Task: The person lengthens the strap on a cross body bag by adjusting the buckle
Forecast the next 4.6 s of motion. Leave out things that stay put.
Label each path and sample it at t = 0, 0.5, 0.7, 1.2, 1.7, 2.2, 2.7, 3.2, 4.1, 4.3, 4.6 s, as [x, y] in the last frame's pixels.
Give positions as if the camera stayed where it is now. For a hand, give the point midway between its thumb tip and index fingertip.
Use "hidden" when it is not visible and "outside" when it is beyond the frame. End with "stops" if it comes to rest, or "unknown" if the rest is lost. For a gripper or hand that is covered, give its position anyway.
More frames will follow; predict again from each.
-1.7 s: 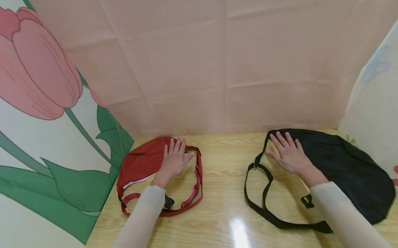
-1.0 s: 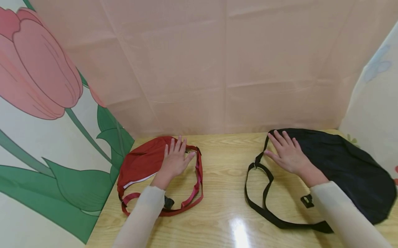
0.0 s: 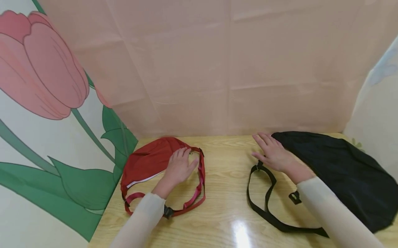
red cross body bag: [152, 159] [152, 159] [152, 159] [152, 159] [152, 159] [154, 159] [154, 160] [168, 158] [175, 159] stops
left hand: [201, 155] [204, 161] [205, 163] [209, 169] [211, 173] [211, 177] [209, 181] [196, 184] [186, 171] [194, 175] [206, 177]
right hand: [260, 145] [251, 144] [246, 144] [235, 146] [225, 146] [214, 150] [211, 157] [221, 165] [217, 167] [215, 166] [214, 170]

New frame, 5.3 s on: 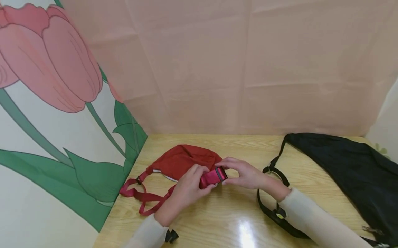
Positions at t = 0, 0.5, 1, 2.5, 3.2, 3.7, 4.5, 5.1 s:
left hand: [219, 179] [219, 179] [221, 179] [224, 180] [221, 180] [223, 182] [223, 182] [227, 180]

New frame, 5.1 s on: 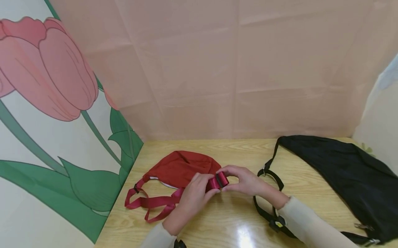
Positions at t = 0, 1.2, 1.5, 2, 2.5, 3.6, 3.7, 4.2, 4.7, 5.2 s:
right hand: [226, 182] [227, 182] [227, 182] [227, 181] [228, 181] [231, 180] [231, 180] [231, 184] [236, 181] [234, 184]

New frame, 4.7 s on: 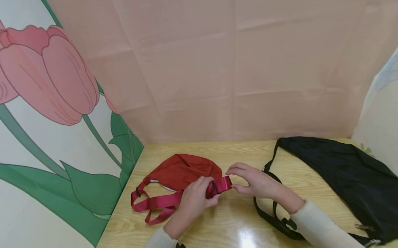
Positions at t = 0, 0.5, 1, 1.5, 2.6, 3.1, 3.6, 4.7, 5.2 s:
right hand: [236, 183] [234, 186] [235, 183] [236, 185] [237, 186] [241, 180] [229, 186] stops

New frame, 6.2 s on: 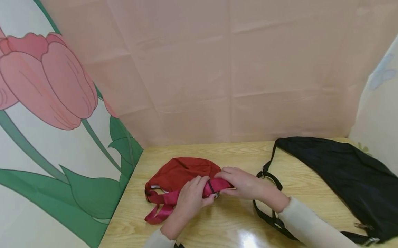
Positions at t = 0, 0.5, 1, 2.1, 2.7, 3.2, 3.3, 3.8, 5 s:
red cross body bag: [183, 175] [184, 175] [184, 176] [183, 176] [183, 176] [183, 177] [184, 176] [183, 176] [192, 169]
left hand: [219, 188] [216, 185] [218, 186] [211, 186] [209, 184] [209, 190] [210, 191] [210, 197] [206, 194]
right hand: [225, 187] [231, 182] [225, 185] [227, 178] [226, 173] [222, 164] [219, 164] [216, 176] [223, 169]

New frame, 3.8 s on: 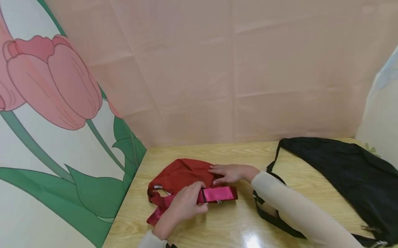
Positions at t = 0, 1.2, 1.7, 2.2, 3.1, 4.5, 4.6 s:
red cross body bag: [185, 176] [194, 169] [197, 167] stops
left hand: [213, 197] [208, 194] [204, 189] [201, 181] [198, 179] stops
right hand: [218, 177] [226, 169] [230, 164] [233, 160] [217, 180] [220, 174] [221, 173]

